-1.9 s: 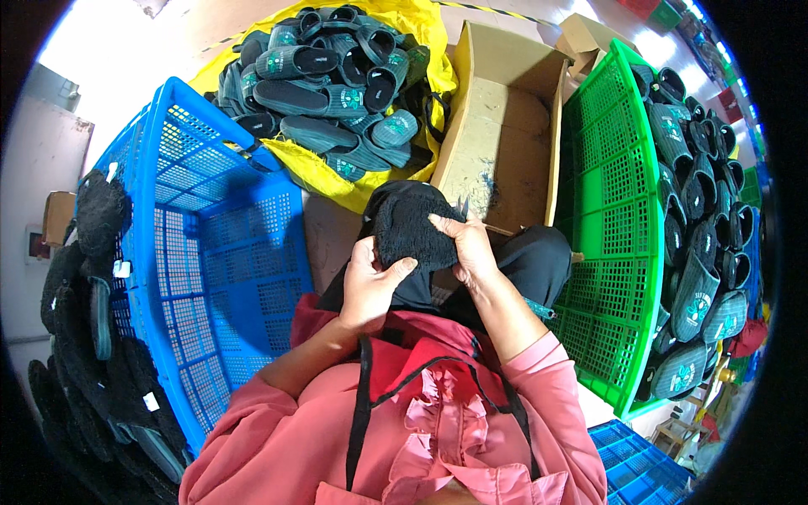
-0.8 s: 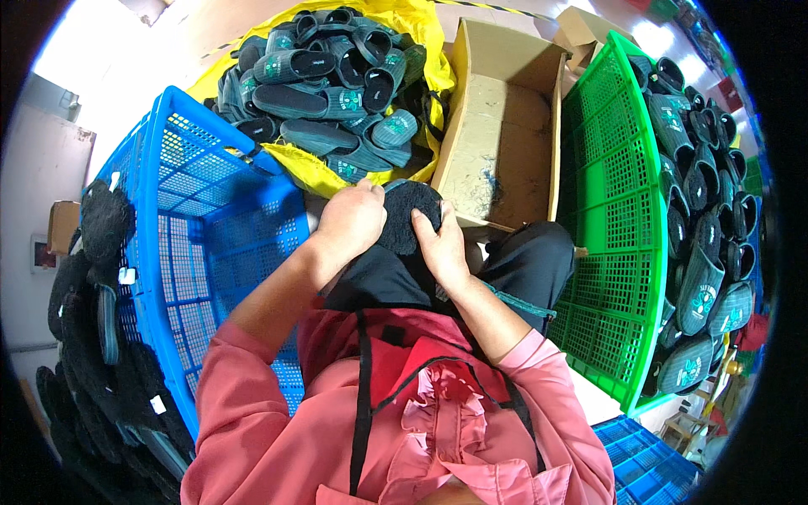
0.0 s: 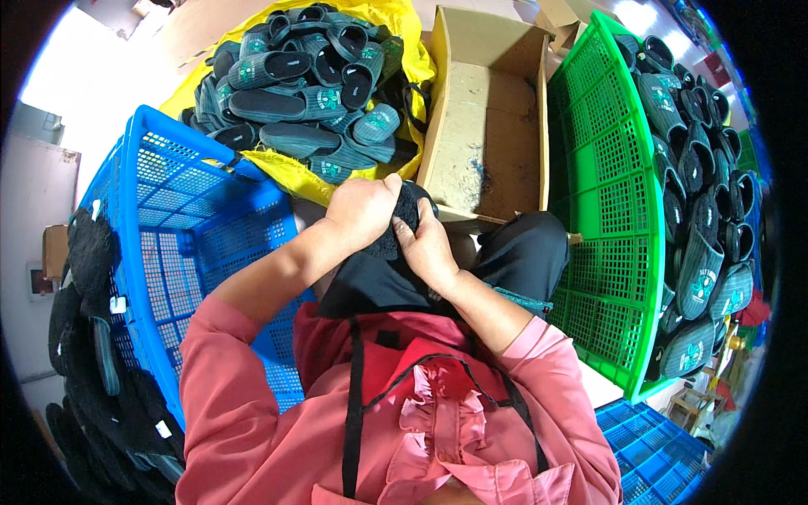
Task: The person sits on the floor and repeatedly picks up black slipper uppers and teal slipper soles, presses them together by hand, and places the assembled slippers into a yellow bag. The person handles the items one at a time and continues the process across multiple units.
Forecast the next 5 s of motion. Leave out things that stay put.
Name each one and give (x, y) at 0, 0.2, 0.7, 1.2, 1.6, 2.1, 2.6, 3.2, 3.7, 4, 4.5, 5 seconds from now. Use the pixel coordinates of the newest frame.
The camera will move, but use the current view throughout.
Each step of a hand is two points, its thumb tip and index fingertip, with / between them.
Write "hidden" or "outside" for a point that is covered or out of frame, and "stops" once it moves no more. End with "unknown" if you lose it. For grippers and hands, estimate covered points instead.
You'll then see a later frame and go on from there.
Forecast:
teal slipper with black fleece lining: (401, 217) (404, 210) (389, 222) (399, 224) (394, 220) (396, 206) (411, 179) (407, 172) (404, 175) (408, 168) (417, 157) (442, 212)
small metal thread snips: hidden hidden (459, 214) (437, 213) (445, 206) (448, 194) (448, 189) (447, 182) (440, 195) (434, 182) (440, 205) (512, 191)
left hand: (386, 198)/(382, 190) (396, 203)/(392, 195) (394, 201)/(393, 196) (405, 237)/(403, 216) (401, 254)/(402, 223) (408, 231)/(408, 201) (417, 190)/(415, 185) (416, 199)/(414, 193) (413, 224)/(415, 202) (421, 211)/(421, 200) (443, 155)/(439, 147) (472, 226)/(489, 202)
right hand: (394, 220)/(410, 207) (393, 210)/(403, 197) (423, 221)/(423, 212) (421, 219)/(428, 209) (431, 214)/(431, 204) (434, 207)/(431, 197) (430, 205)/(426, 192) (436, 193)/(436, 190) (433, 200)/(434, 193) (433, 193)/(431, 184) (433, 214)/(429, 206) (503, 180)/(485, 176)

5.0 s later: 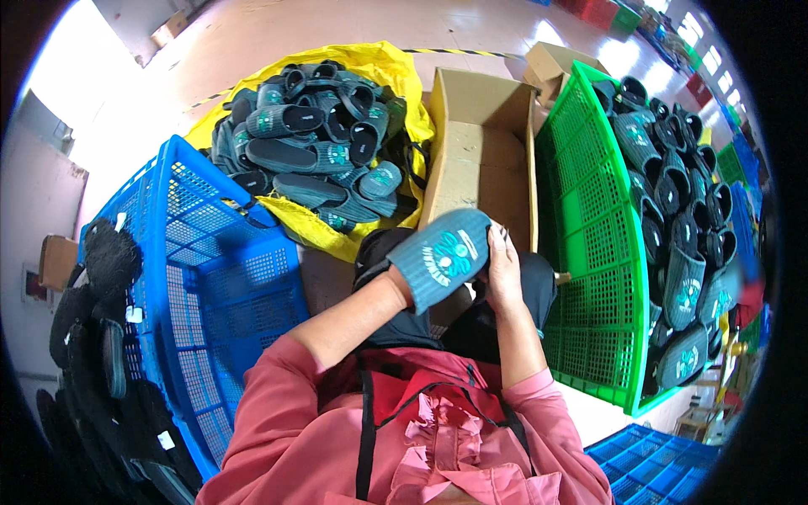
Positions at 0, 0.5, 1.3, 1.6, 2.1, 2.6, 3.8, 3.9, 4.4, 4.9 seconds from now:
teal slipper with black fleece lining: (442, 258) (484, 288) (344, 113) (319, 168) stops
small metal thread snips: (504, 235) (536, 262) (574, 277) (579, 276) (577, 274) (570, 263) (560, 252) (561, 252) (560, 250) (572, 260)
blue plastic crate: (212, 297) (212, 297) (212, 297) (212, 297) (208, 296) (199, 320) (182, 370) (182, 373) (188, 392) (191, 383)
black strap: (249, 207) (249, 207) (249, 207) (249, 207) (249, 207) (249, 207) (249, 207) (249, 207) (249, 207) (229, 253)
left hand: (470, 267)/(484, 245) (428, 324)/(439, 297) (354, 194)/(339, 179) (340, 217)/(335, 201) (232, 182)/(228, 176) (210, 209)/(209, 207) (206, 275)/(204, 272) (207, 281)/(205, 277) (244, 289)/(235, 283) (282, 292)/(263, 282)
right hand: (495, 225)/(480, 224) (526, 253)/(513, 253) (571, 262)/(563, 257) (569, 263)/(565, 257) (565, 262)/(561, 256) (558, 249)/(552, 245) (548, 241)/(544, 239) (548, 241)/(543, 239) (550, 241)/(545, 240) (561, 246)/(558, 246)

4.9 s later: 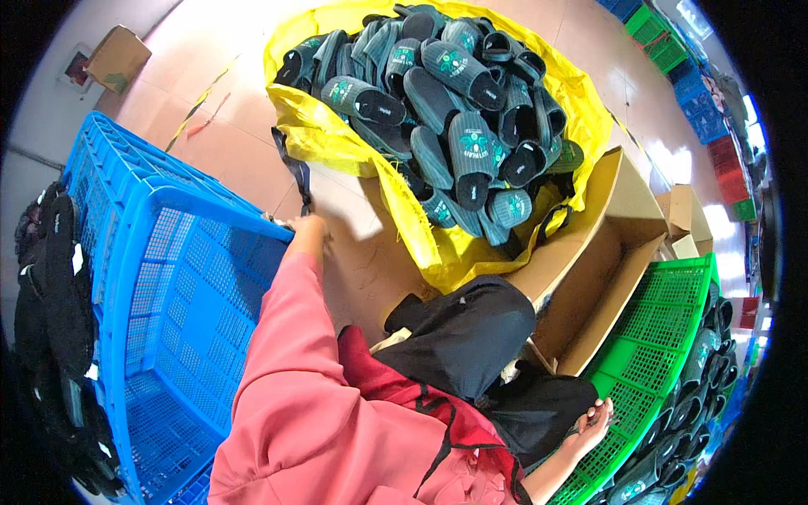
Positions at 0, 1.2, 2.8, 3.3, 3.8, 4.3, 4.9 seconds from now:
black strap: (299, 177) (296, 181) (297, 185) (365, 275) (336, 293) (302, 313) (302, 313)
left hand: (329, 243)/(312, 216) (330, 249)/(321, 239) (330, 235)/(316, 229) (352, 319)/(351, 317) (373, 186)/(384, 174) (328, 234)/(330, 232) (305, 274)/(308, 271)

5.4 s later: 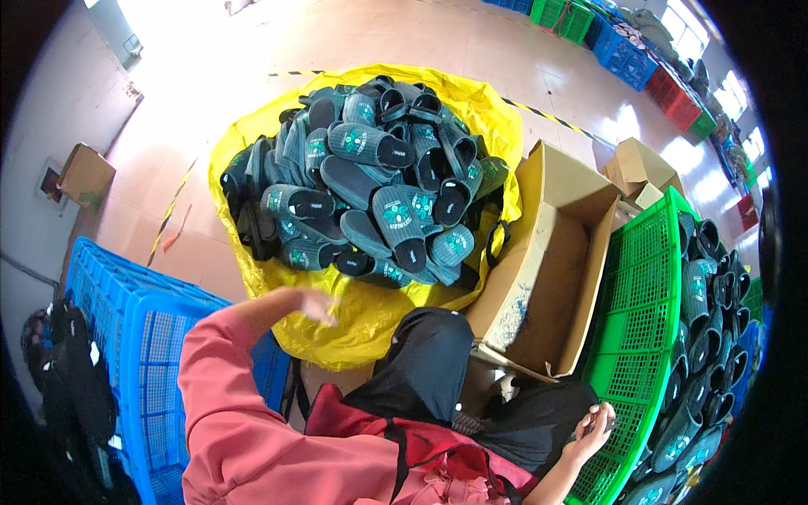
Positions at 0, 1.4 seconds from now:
small metal thread snips: (609, 423) (614, 396)
left hand: (330, 324)/(328, 301) (282, 239)/(293, 220)
right hand: (607, 408)/(606, 404) (609, 385)/(607, 382)

